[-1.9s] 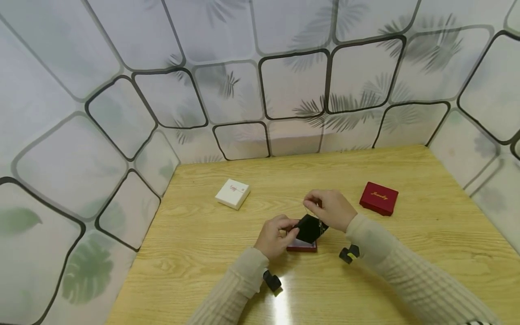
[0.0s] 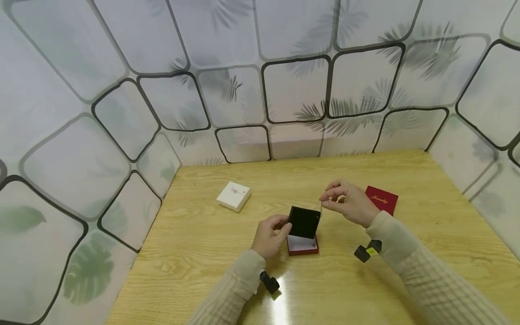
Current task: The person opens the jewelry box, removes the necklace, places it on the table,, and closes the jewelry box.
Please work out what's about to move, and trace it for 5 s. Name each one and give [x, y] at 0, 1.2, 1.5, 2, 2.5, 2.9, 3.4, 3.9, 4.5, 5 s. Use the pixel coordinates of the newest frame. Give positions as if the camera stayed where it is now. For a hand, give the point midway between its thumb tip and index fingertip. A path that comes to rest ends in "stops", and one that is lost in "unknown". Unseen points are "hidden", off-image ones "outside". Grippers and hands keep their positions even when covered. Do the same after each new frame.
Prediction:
thin silver necklace: [320, 213] [344, 186] [350, 182] [349, 182] [344, 189] [349, 197] [356, 215] [351, 212] [346, 206] [346, 204]
left hand: [292, 222] [290, 223] [289, 223] [288, 223] [291, 224] [294, 230] stops
right hand: [321, 203] [343, 173] [350, 167] [352, 168] [347, 175] [349, 184] [358, 202] [352, 200] [347, 188] [346, 184]

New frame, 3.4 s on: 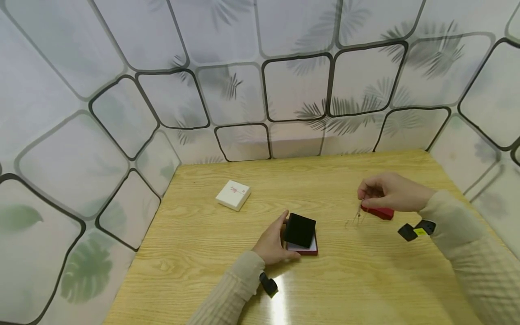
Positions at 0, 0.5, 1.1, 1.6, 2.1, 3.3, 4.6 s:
thin silver necklace: [357, 216] [351, 213] [346, 206] [347, 204] [346, 201] stops
right hand: [359, 202] [353, 200] [348, 187] [346, 183] [341, 183] [333, 182] [308, 237]

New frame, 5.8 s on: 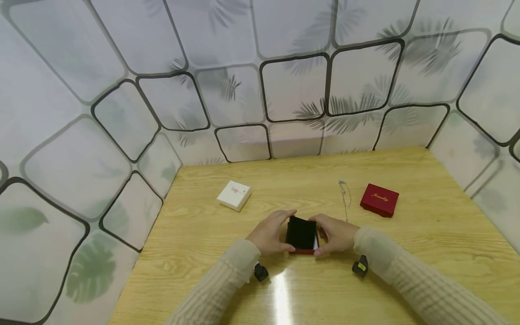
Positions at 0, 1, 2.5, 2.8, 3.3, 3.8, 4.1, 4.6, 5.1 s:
black foam insert: [301, 233] [300, 235] [303, 230] [304, 228] [304, 227] [304, 223] stops
red jewelry box base: [304, 248] [304, 244] [304, 240] [305, 237] [305, 236] [305, 232] stops
right hand: [310, 237] [309, 236] [310, 232] [311, 229] [310, 225] [312, 220] [312, 220] [313, 219] [336, 204]

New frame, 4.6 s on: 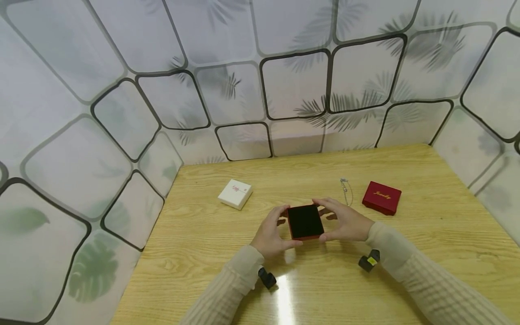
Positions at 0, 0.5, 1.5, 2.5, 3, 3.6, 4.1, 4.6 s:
red jewelry box lid with gold lettering: [382, 198] [382, 198] [382, 198] [381, 199] [376, 192] [357, 194] [337, 201] [323, 211]
right hand: [315, 217] [338, 202] [394, 199] [392, 202] [387, 197] [370, 196] [348, 201] [334, 210]

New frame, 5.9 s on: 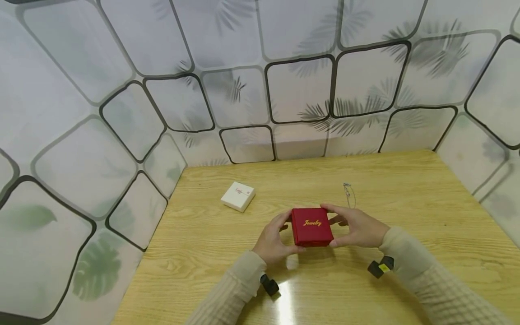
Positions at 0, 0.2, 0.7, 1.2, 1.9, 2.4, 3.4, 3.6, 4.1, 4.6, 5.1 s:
red jewelry box lid with gold lettering: [312, 226] [312, 226] [312, 228] [313, 228] [313, 228] [313, 229] [313, 227] [313, 228] [313, 228] [315, 218] [323, 204]
left hand: [301, 228] [301, 228] [302, 229] [302, 229] [302, 229] [300, 227] [302, 227] [304, 228] [305, 229] [303, 217] [312, 204]
right hand: [323, 223] [323, 224] [323, 225] [324, 225] [324, 226] [324, 226] [323, 225] [323, 225] [323, 224] [327, 214] [335, 201]

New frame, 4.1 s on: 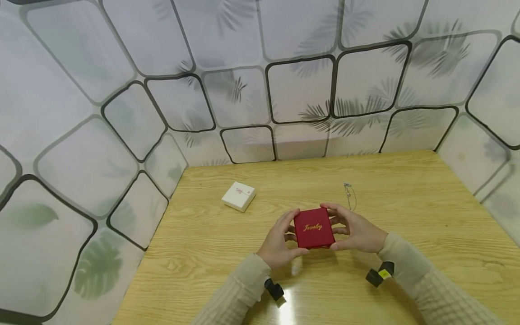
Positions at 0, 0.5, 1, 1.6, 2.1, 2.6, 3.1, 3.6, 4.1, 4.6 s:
red jewelry box lid with gold lettering: [314, 227] [316, 218] [324, 204] [330, 189] stops
left hand: [305, 229] [303, 217] [312, 204] [318, 192] [318, 190] [317, 188] [316, 190] [316, 190] [314, 188] [299, 193]
right hand: [324, 224] [327, 214] [335, 201] [341, 187] [340, 185] [337, 183] [337, 185] [337, 186] [339, 185] [344, 188]

